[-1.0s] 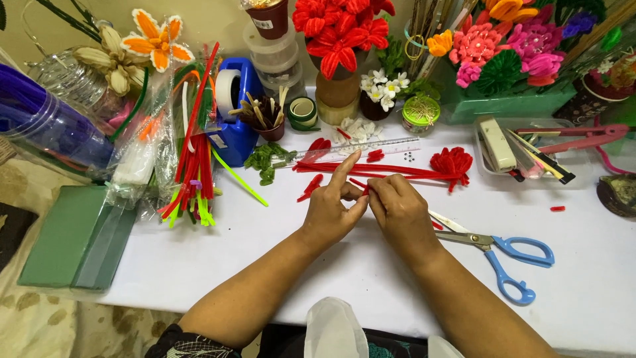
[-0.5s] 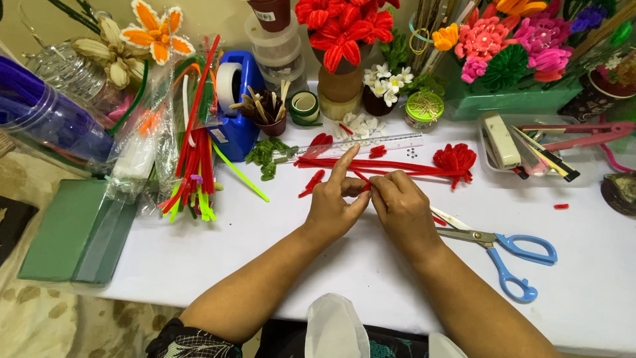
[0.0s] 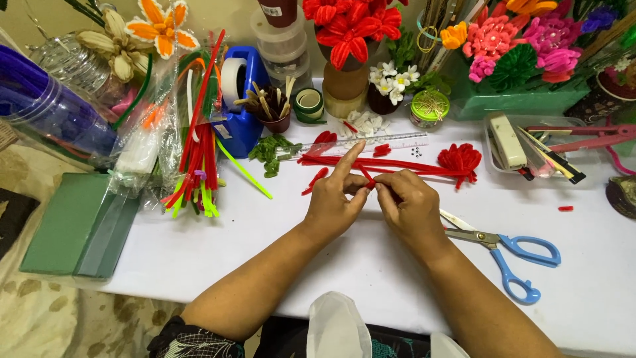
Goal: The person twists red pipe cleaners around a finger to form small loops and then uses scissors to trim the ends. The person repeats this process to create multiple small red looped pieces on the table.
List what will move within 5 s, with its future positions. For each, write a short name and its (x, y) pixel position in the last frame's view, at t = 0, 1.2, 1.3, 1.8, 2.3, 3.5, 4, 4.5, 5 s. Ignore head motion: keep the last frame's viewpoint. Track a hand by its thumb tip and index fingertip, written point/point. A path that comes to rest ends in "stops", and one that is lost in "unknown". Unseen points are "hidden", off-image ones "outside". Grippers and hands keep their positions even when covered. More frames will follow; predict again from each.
red pipe cleaner: (372, 185) (378, 216) (375, 216) (378, 218) (379, 210) (398, 166) (402, 164) (396, 167) (397, 168)
left hand: (364, 192)/(361, 142) (368, 195)/(374, 145) (368, 195)/(372, 143) (374, 203)/(376, 147) (367, 194)/(358, 133) (369, 194)/(368, 144) (379, 189)/(379, 181) (373, 186)/(375, 186) (372, 188)/(374, 193)
right hand: (379, 183)/(374, 179) (378, 192)/(379, 195) (379, 191)/(379, 189) (382, 181)/(380, 186) (366, 206)/(361, 181) (372, 187)/(376, 187) (375, 183)/(381, 188) (381, 176)/(391, 177) (380, 184)/(386, 184)

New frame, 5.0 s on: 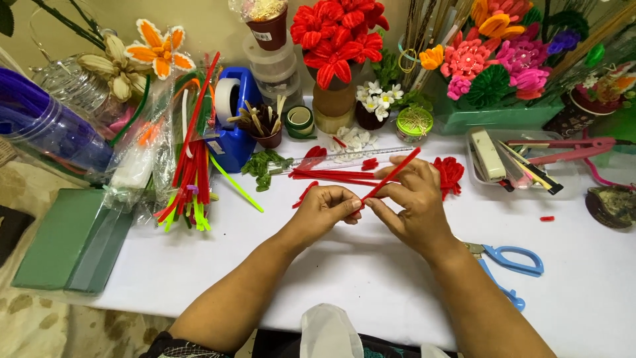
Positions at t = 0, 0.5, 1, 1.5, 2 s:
red pipe cleaner: (384, 182) (373, 177) (367, 212) (371, 195) (363, 207)
left hand: (361, 202)/(363, 206) (356, 197)/(360, 201) (358, 210)/(356, 217) (362, 201)/(357, 206) (357, 206)/(360, 217)
right hand: (367, 198)/(374, 197) (367, 204)/(367, 197) (363, 207)/(364, 209) (368, 200)/(368, 208) (362, 207)/(360, 209)

